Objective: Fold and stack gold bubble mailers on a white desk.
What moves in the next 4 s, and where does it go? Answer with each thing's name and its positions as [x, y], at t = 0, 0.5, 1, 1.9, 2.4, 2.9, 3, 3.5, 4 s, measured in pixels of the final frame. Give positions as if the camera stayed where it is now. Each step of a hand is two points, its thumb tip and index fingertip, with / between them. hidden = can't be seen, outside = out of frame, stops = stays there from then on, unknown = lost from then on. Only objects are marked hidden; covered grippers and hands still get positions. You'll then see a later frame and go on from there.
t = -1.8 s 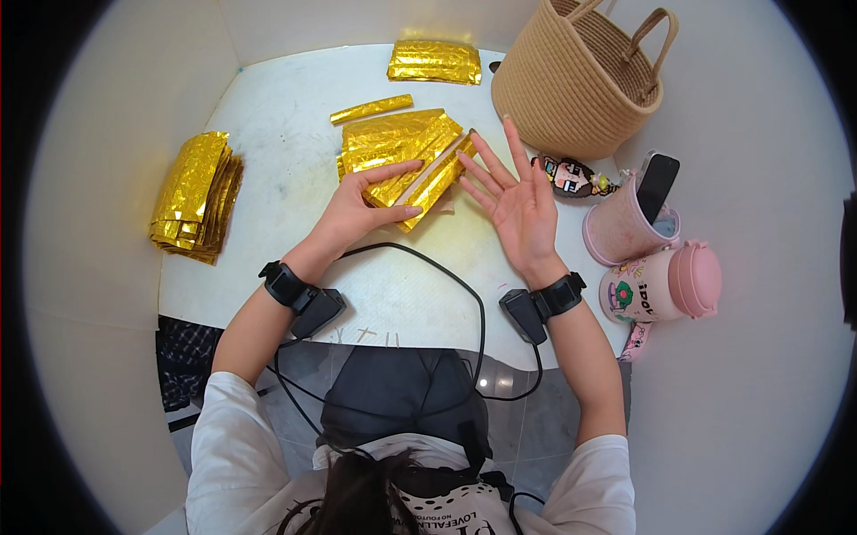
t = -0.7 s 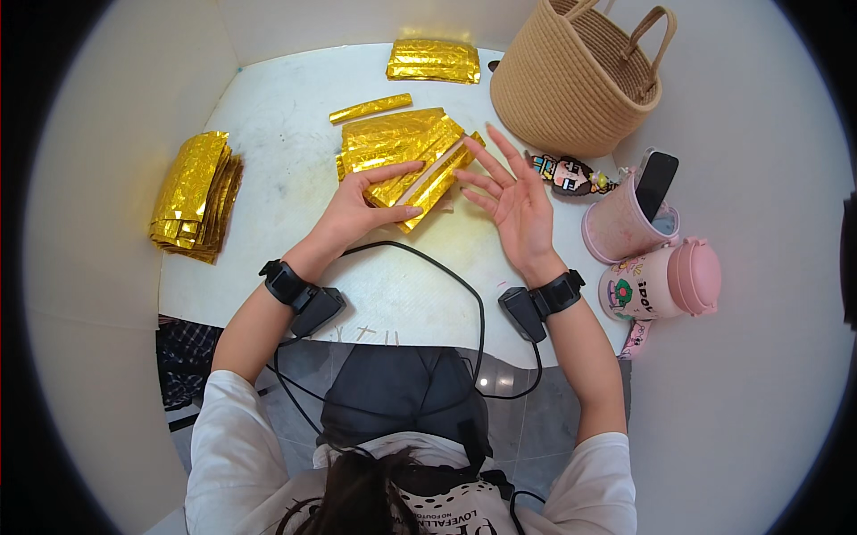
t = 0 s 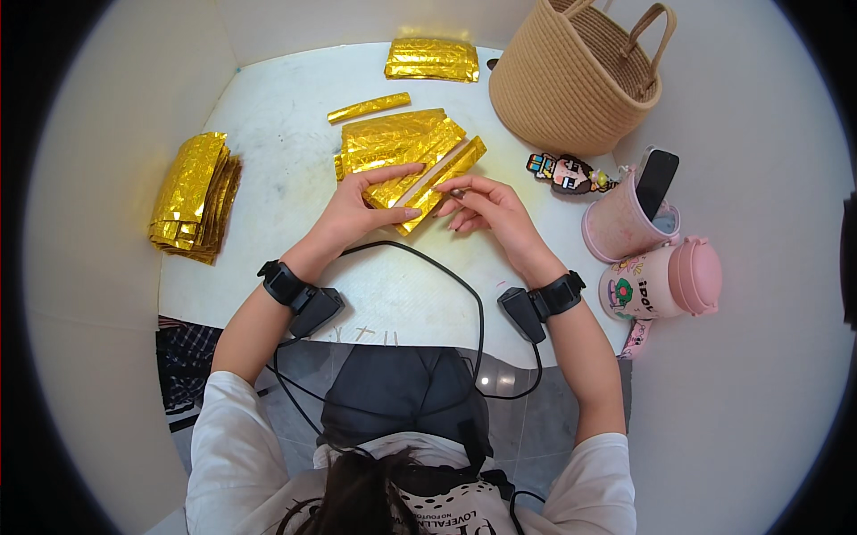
right hand: [464, 193]/[440, 188] [464, 194]/[440, 189] [464, 194]/[440, 189] [464, 194]/[439, 190] [463, 194]/[441, 189] [463, 194]/[441, 189] [464, 193]/[440, 189] [488, 197]/[513, 127] [484, 212]/[512, 116]

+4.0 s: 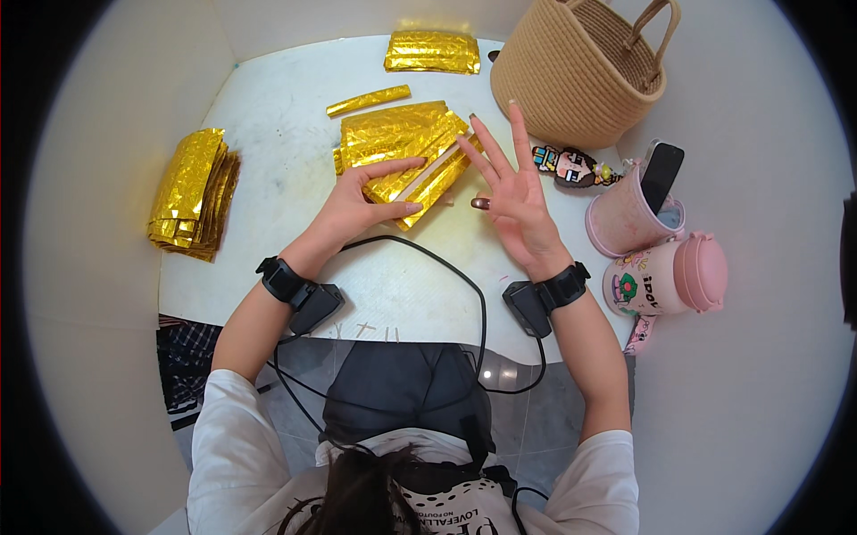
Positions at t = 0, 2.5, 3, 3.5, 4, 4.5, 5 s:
right hand: [486, 205]/[515, 108] [558, 143]/[503, 111] [556, 143]/[501, 112] [552, 143]/[498, 115] [548, 145]/[484, 124] [539, 151]/[480, 138] [533, 152]/[480, 148]

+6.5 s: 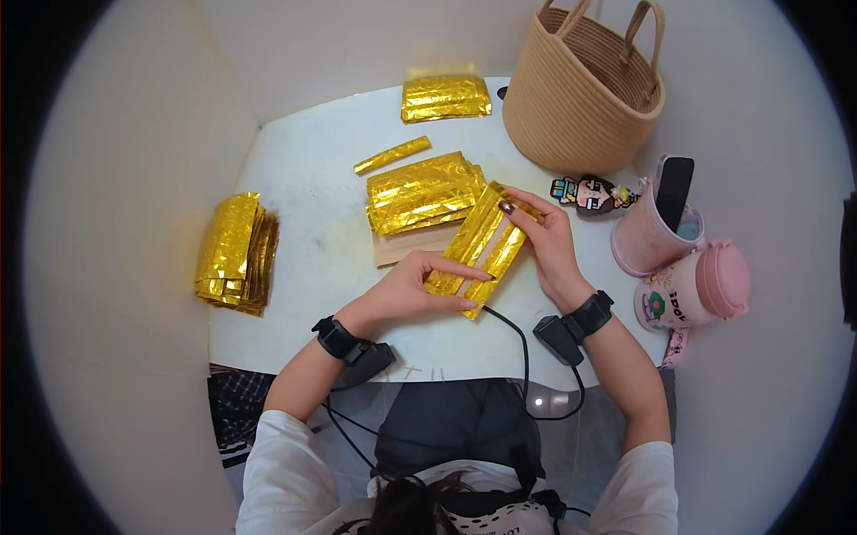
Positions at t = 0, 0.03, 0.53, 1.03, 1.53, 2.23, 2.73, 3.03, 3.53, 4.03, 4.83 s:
folded gold foil sheet: [482, 249] [483, 249] [482, 245] [481, 252] [481, 255] [478, 257] [472, 234] [477, 218] [478, 216] [463, 203] [439, 206]
left hand: [471, 307]/[488, 279] [471, 307]/[488, 279] [471, 304]/[490, 272] [474, 307]/[494, 274] [475, 308]/[496, 263] [473, 306]/[495, 258] [462, 272]/[471, 227] [450, 251]/[436, 195] [441, 233]/[432, 209] [422, 219]/[421, 199] [394, 204]/[380, 180]
right hand: [512, 210]/[501, 190] [513, 211]/[502, 191] [512, 212]/[506, 175] [511, 211]/[499, 186] [512, 212]/[498, 191] [510, 213]/[487, 198] [518, 208]/[509, 175] [529, 204]/[523, 186] [531, 203]/[522, 174] [517, 209]/[511, 173] [490, 248]/[475, 200]

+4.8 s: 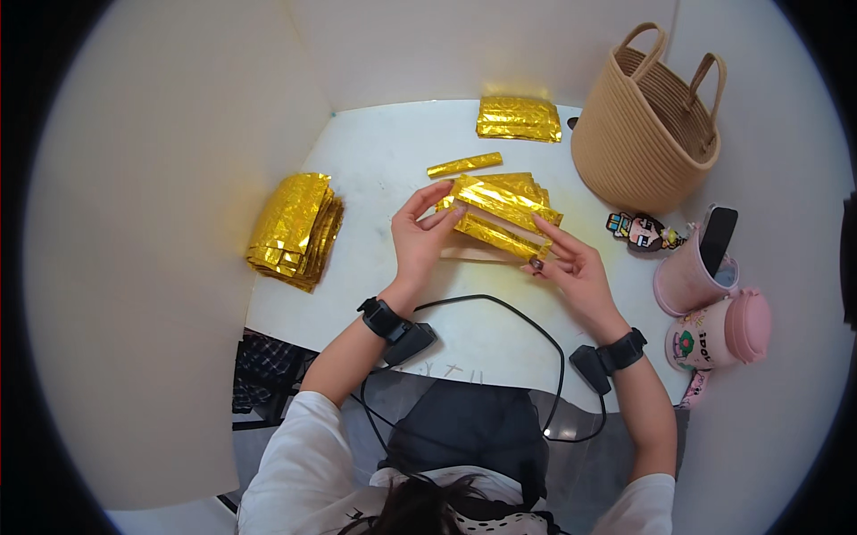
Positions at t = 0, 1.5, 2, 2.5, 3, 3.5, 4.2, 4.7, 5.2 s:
folded gold foil sheet: [503, 219] [507, 238] [513, 236] [527, 230] [525, 232] [532, 239] [535, 231] [530, 237] [528, 236]
left hand: [462, 210]/[451, 185] [465, 210]/[455, 213] [474, 212]/[457, 216] [485, 231]/[480, 225] [513, 289]/[514, 294] [499, 284]/[499, 283] [493, 279]/[500, 271] [496, 267]/[499, 257] [493, 255]/[495, 243]
right hand: [544, 266]/[537, 220] [537, 276]/[527, 229] [550, 250]/[537, 225] [562, 232]/[574, 189] [562, 215]/[561, 189] [576, 230]/[573, 206] [590, 211]/[567, 210] [558, 221]/[549, 209] [566, 221]/[561, 193]

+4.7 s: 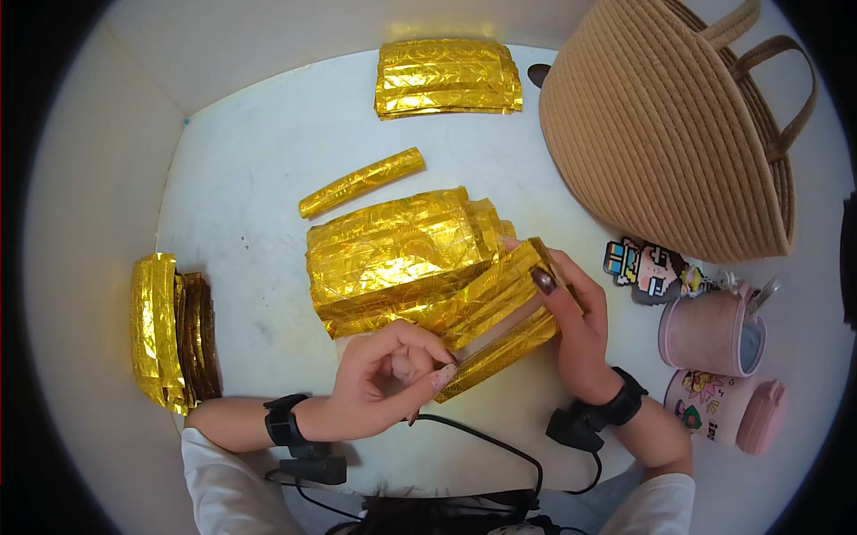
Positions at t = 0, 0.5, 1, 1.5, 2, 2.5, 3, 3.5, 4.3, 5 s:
folded gold foil sheet: [493, 318] [490, 321] [480, 342] [466, 376] [464, 393] [472, 374] [430, 359] [419, 348] [436, 354] [442, 335]
left hand: [443, 378]/[444, 362] [434, 361]/[435, 340] [427, 331]/[417, 311] [438, 291]/[462, 288] [466, 325]/[484, 296] [449, 321]/[469, 294] [411, 287]/[442, 263] [376, 275]/[402, 247] [446, 325]/[421, 236] [437, 316]/[399, 221]
right hand: [538, 283]/[518, 250] [551, 278]/[542, 229] [527, 278]/[508, 257] [487, 321]/[456, 300] [483, 327]/[461, 298] [511, 297]/[483, 281] [490, 369]/[461, 307] [463, 419]/[418, 384] [475, 405]/[440, 393] [472, 401]/[454, 386]

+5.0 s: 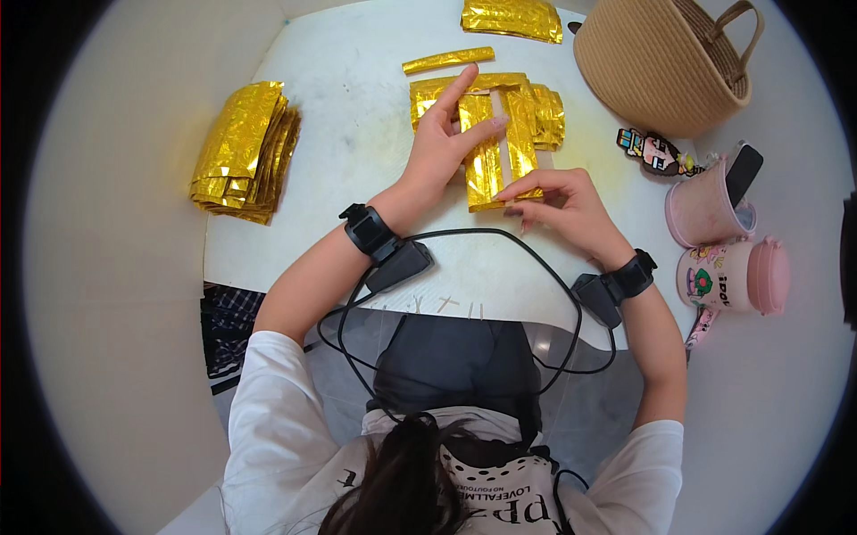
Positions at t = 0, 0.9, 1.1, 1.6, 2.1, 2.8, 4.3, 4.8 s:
folded gold foil sheet: [499, 144] [533, 114] [536, 114] [540, 113] [528, 129] [519, 134] [524, 138] [526, 138]
left hand: [499, 122]/[479, 72] [479, 102]/[478, 77] [481, 105]/[486, 86] [491, 118]/[487, 77] [475, 100]/[476, 82] [472, 114]/[477, 109] [489, 131]/[497, 115] [495, 128]/[502, 112]
right hand: [515, 210]/[501, 197] [580, 137]/[592, 132] [584, 134]/[590, 120] [579, 135]/[593, 100] [584, 131]/[579, 110] [574, 138]/[566, 127] [570, 137]/[559, 132] [571, 138]/[557, 118]

